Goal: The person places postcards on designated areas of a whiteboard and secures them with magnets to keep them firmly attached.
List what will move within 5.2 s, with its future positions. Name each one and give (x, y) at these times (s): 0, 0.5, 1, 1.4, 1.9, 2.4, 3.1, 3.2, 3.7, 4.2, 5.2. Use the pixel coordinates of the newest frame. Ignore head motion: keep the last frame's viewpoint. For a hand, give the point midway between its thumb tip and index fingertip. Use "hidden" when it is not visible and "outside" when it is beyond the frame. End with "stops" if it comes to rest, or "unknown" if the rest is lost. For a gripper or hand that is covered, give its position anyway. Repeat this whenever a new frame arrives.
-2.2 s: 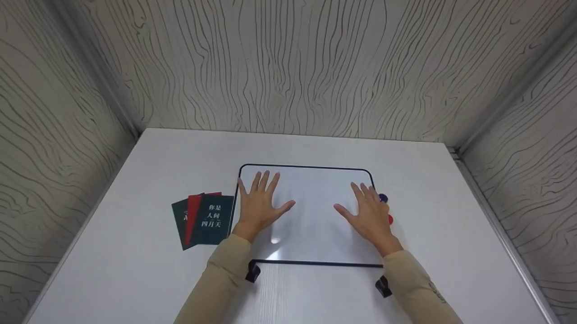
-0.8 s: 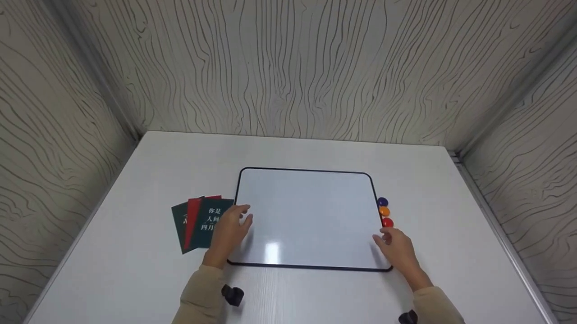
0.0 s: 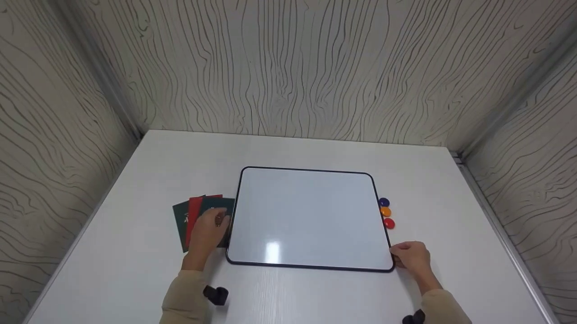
left hand: (235, 222) (224, 224) (212, 228) (207, 232) (208, 233) (209, 236) (208, 236) (207, 236) (202, 227) (201, 228) (209, 230)

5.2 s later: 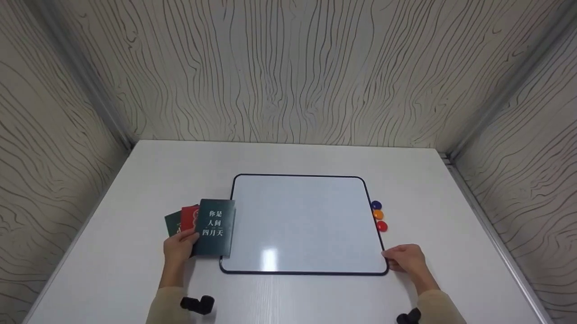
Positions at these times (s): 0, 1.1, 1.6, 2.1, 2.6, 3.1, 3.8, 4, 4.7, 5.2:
dark green postcard with three rows of white text: (215, 227) (232, 227) (240, 230) (244, 231) (248, 232) (251, 234) (251, 235) (252, 236) (252, 239) (252, 240)
left hand: (202, 239) (221, 238) (228, 241) (234, 242) (237, 244) (241, 245) (241, 246) (242, 247) (243, 251) (243, 252)

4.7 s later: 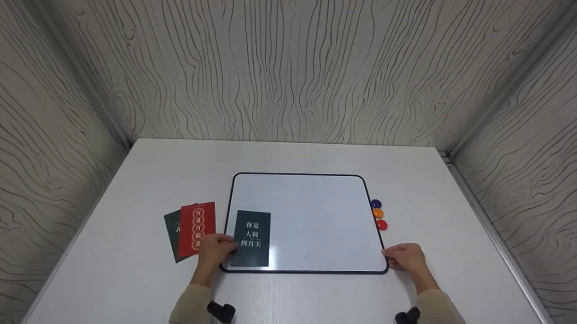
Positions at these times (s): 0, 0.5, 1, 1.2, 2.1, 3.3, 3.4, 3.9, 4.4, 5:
left hand: (243, 249) (242, 250) (243, 251) (242, 252) (240, 249) (259, 249) (259, 250) (258, 256) stops
right hand: (392, 260) (392, 260) (392, 260) (392, 260) (392, 260) (393, 260) (393, 260) (393, 255) (393, 244) (393, 237)

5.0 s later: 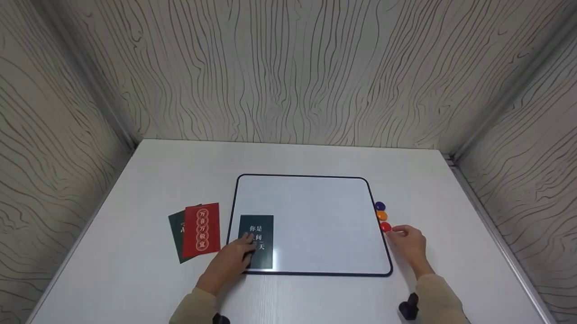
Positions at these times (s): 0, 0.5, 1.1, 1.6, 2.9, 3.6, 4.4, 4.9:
red round magnet: (386, 228) (385, 227) (386, 227) (385, 227) (387, 227) (388, 226) (378, 224) (371, 224)
right hand: (397, 239) (394, 236) (393, 236) (394, 235) (394, 235) (395, 234) (384, 232) (377, 232)

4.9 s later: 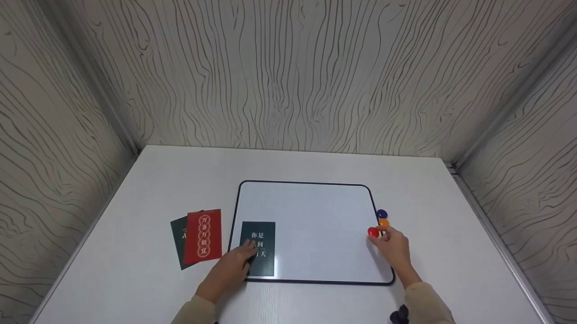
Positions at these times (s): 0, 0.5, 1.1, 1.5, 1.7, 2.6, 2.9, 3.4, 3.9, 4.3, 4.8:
red round magnet: (373, 232) (364, 232) (356, 233) (349, 234) (347, 234) (333, 238) (329, 237) (320, 238) (315, 236) (311, 234) (302, 235)
right hand: (379, 240) (370, 240) (362, 241) (355, 242) (353, 242) (338, 245) (334, 246) (326, 247) (321, 244) (317, 242) (308, 243)

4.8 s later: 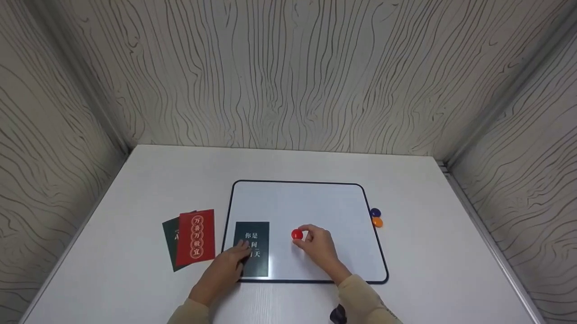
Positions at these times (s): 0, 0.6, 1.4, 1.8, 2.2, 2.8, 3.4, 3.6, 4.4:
red round magnet: (297, 235) (287, 235) (276, 233) (271, 233) (266, 231) (261, 228) (259, 225) stops
right hand: (302, 243) (293, 244) (282, 242) (278, 240) (272, 239) (267, 235) (265, 233) stops

